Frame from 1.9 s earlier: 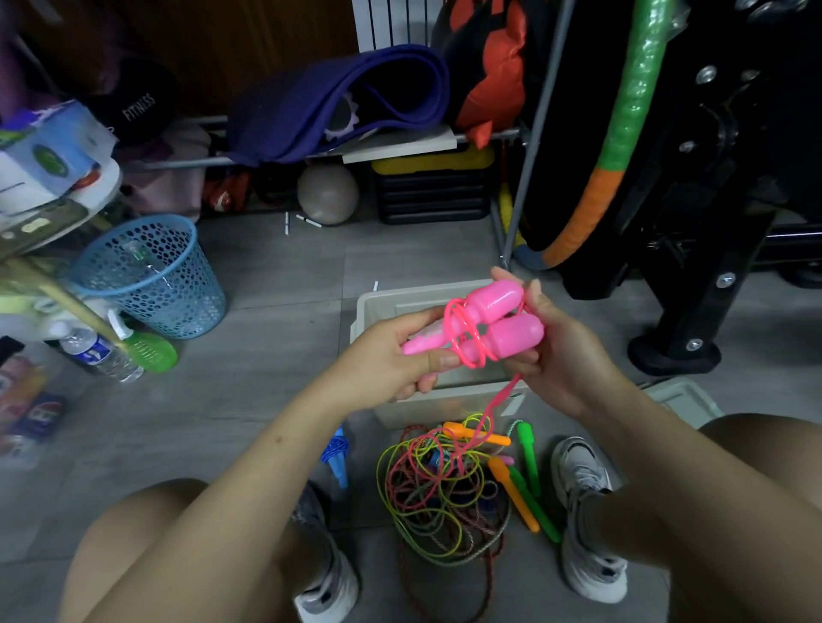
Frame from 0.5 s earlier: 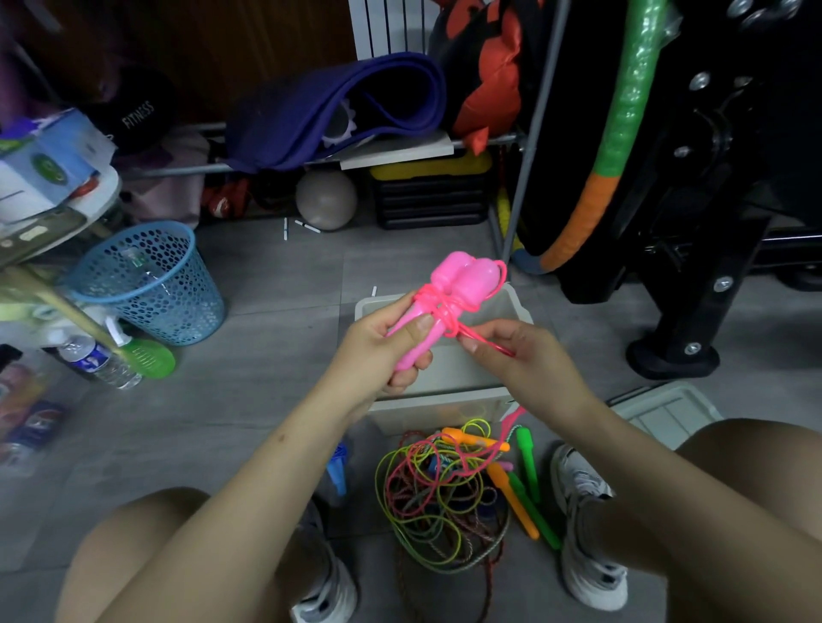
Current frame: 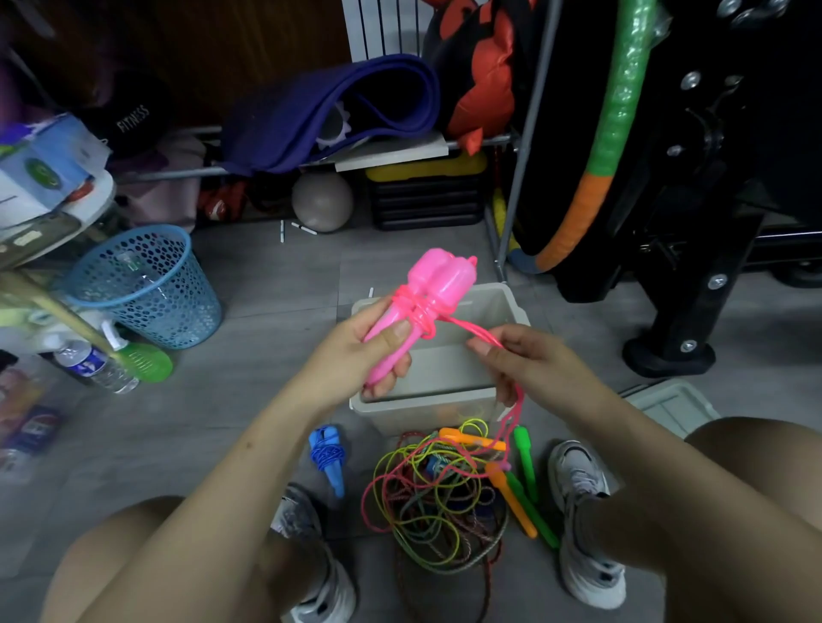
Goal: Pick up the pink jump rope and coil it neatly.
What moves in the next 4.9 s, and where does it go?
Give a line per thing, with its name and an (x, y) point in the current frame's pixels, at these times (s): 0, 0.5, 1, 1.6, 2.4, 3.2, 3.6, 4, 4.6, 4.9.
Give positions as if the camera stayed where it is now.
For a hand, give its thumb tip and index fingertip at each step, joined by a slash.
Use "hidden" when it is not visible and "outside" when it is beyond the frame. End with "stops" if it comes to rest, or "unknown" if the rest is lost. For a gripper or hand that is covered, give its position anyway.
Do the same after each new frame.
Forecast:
pink jump rope: (419, 308) (405, 317) (427, 329) (435, 329) (418, 374) (401, 383) (395, 359) (429, 327) (425, 306) (416, 313)
left hand: (415, 323)/(421, 306) (394, 330)/(387, 349) (408, 334)/(428, 364) (415, 339)/(447, 373) (425, 376)/(411, 406) (386, 399)/(375, 413) (380, 368)/(385, 393) (413, 342)/(427, 363) (426, 322)/(432, 336) (422, 326)/(437, 329)
right hand: (478, 343)/(474, 359) (497, 372)/(492, 392) (482, 302)/(457, 322) (500, 274)/(431, 304) (417, 383)/(421, 366) (500, 323)/(506, 341) (464, 326)/(443, 352) (471, 318)/(472, 326) (442, 341)/(431, 322) (435, 348)/(429, 343)

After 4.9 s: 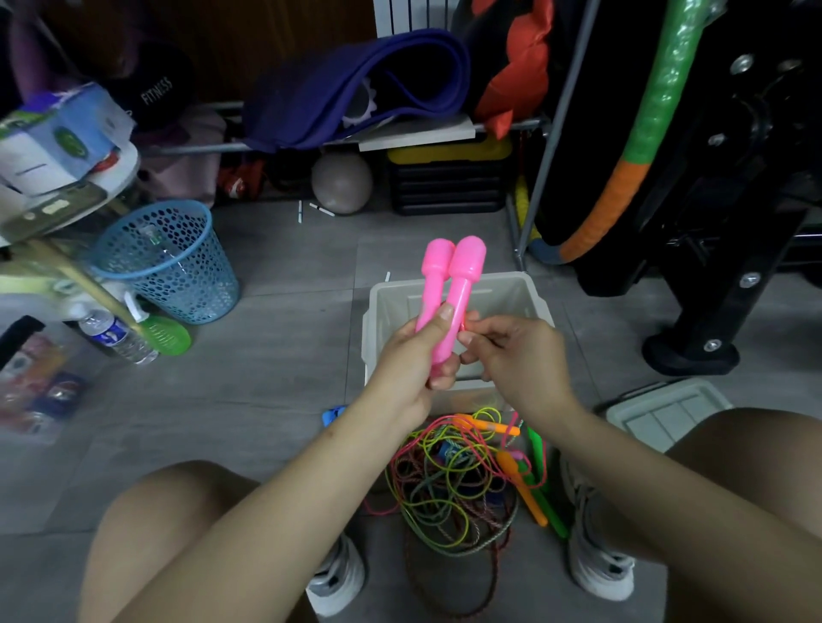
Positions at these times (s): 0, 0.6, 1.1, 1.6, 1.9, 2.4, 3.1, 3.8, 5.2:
pink jump rope: (446, 295) (423, 280) (448, 308) (424, 288) (411, 278) (414, 272) (486, 399) (446, 324) (463, 396)
left hand: (452, 309)/(467, 313) (423, 295)/(425, 301) (445, 337)/(456, 321) (430, 315)/(430, 309) (423, 299)/(428, 292) (412, 300)/(415, 287) (456, 424)/(449, 418) (436, 348)/(441, 353) (427, 414)/(478, 373)
right hand: (463, 332)/(457, 327) (478, 331)/(487, 331) (485, 309)/(479, 297) (491, 329)/(482, 324) (457, 377)/(453, 371) (476, 331)/(463, 316) (479, 378)/(469, 362) (503, 295)/(450, 324) (461, 366)/(476, 356)

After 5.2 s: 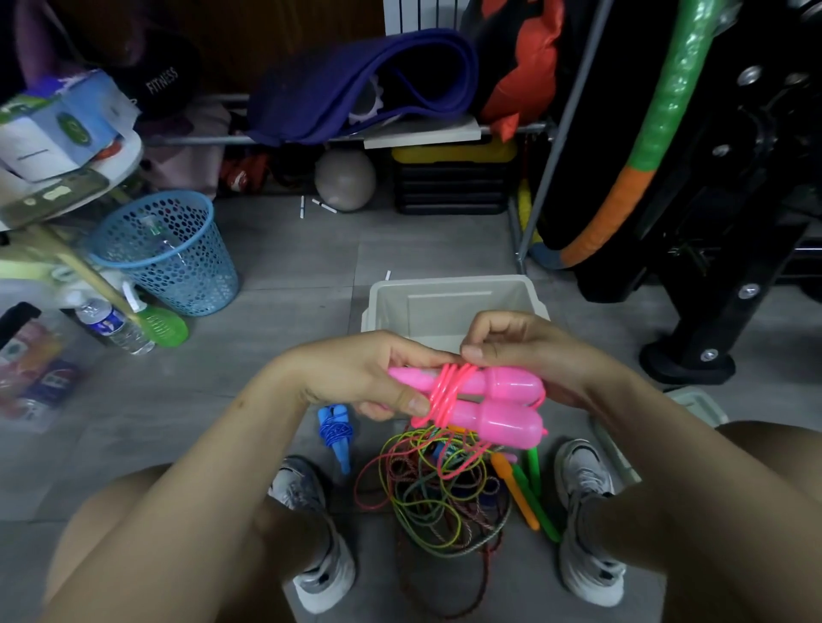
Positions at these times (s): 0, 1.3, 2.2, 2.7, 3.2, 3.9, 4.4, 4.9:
pink jump rope: (462, 397) (439, 346) (449, 309) (460, 332) (476, 391) (457, 364) (455, 319) (451, 312)
left hand: (426, 414)/(478, 374) (414, 368)/(454, 330) (440, 324)/(432, 302) (455, 353)/(450, 321) (458, 405)/(468, 364) (428, 394)/(446, 337) (440, 350)/(455, 277) (438, 331)/(448, 287)
right hand: (461, 367)/(476, 357) (549, 291)/(451, 340) (457, 330)/(449, 349) (469, 332)/(497, 335) (475, 380)/(492, 354) (500, 291)/(485, 342) (491, 343)/(478, 349) (470, 312)/(459, 351)

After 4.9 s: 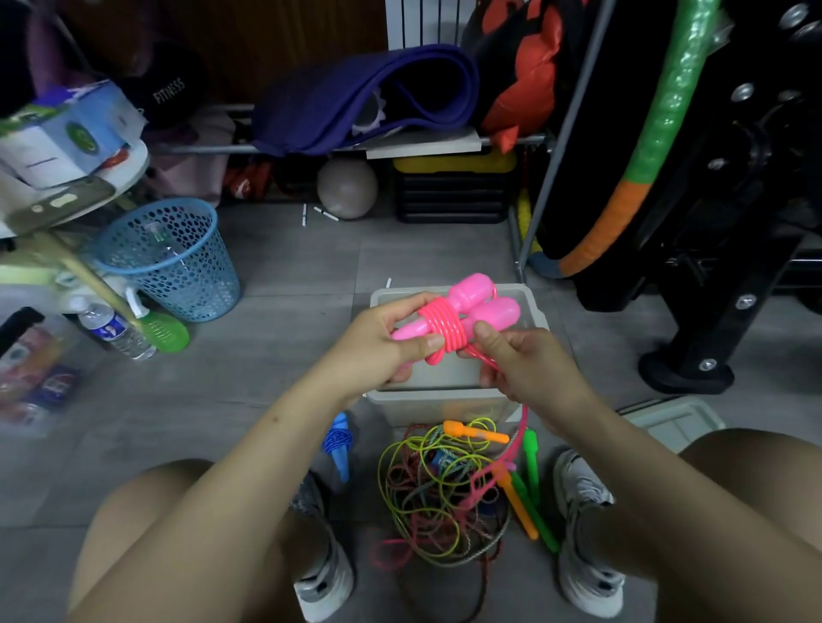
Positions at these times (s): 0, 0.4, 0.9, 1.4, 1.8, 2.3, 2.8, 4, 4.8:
pink jump rope: (451, 321) (429, 287) (424, 270) (451, 334) (472, 411) (464, 362) (463, 327) (443, 275) (472, 367)
left hand: (438, 340)/(448, 297) (420, 305)/(423, 269) (417, 294)/(417, 253) (439, 353)/(461, 308) (435, 425)/(487, 375) (433, 385)/(468, 335) (455, 352)/(473, 287) (428, 301)/(430, 245) (449, 382)/(488, 327)
right hand: (469, 322)/(458, 359) (487, 333)/(473, 347) (485, 309)/(476, 336) (474, 328)/(480, 330) (465, 389)/(487, 360) (529, 319)/(464, 330) (506, 345)/(479, 359) (482, 326)/(489, 313) (476, 355)/(487, 329)

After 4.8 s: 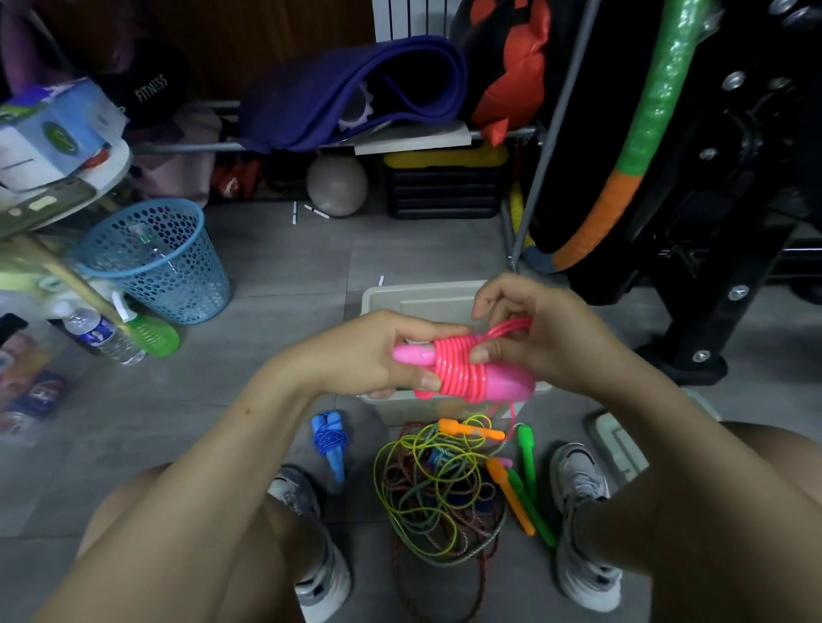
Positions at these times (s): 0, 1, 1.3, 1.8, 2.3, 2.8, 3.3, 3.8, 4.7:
pink jump rope: (462, 367) (461, 347) (457, 344) (458, 334) (448, 287) (441, 283) (466, 352) (459, 328) (445, 292)
left hand: (439, 384)/(478, 326) (435, 369)/(471, 305) (433, 375)/(463, 308) (444, 362)/(466, 288) (432, 315)/(435, 242) (426, 306)/(444, 238) (442, 367)/(486, 300) (434, 352)/(464, 258) (425, 310)/(449, 253)
right hand: (466, 356)/(477, 328) (502, 304)/(461, 306) (516, 336)/(460, 312) (515, 340)/(472, 330) (481, 276)/(455, 340) (462, 306)/(475, 308) (459, 342)/(475, 298) (464, 289)/(450, 291) (531, 234)/(420, 283)

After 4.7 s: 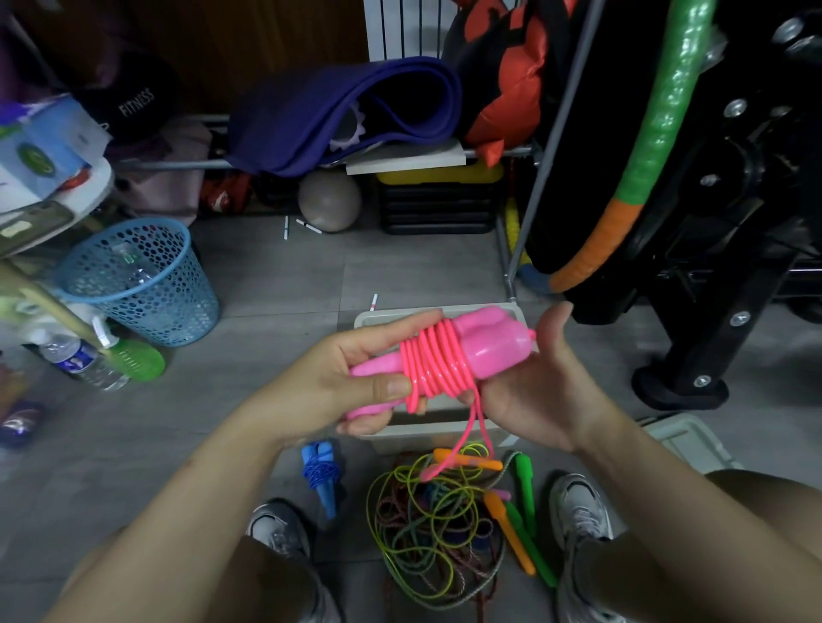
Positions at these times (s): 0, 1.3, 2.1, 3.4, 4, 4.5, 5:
pink jump rope: (439, 360) (453, 332) (488, 436) (442, 345) (438, 325) (459, 328) (453, 327)
left hand: (417, 390)/(444, 313) (444, 365)/(425, 296) (467, 464)/(481, 395) (431, 370)/(424, 307) (439, 349)/(412, 294) (459, 360)/(428, 293) (451, 360)/(431, 293)
right hand: (535, 303)/(412, 338) (455, 352)/(463, 390) (461, 393)/(472, 385) (430, 386)/(421, 378) (462, 352)/(464, 359) (461, 354)/(454, 330) (445, 367)/(448, 330)

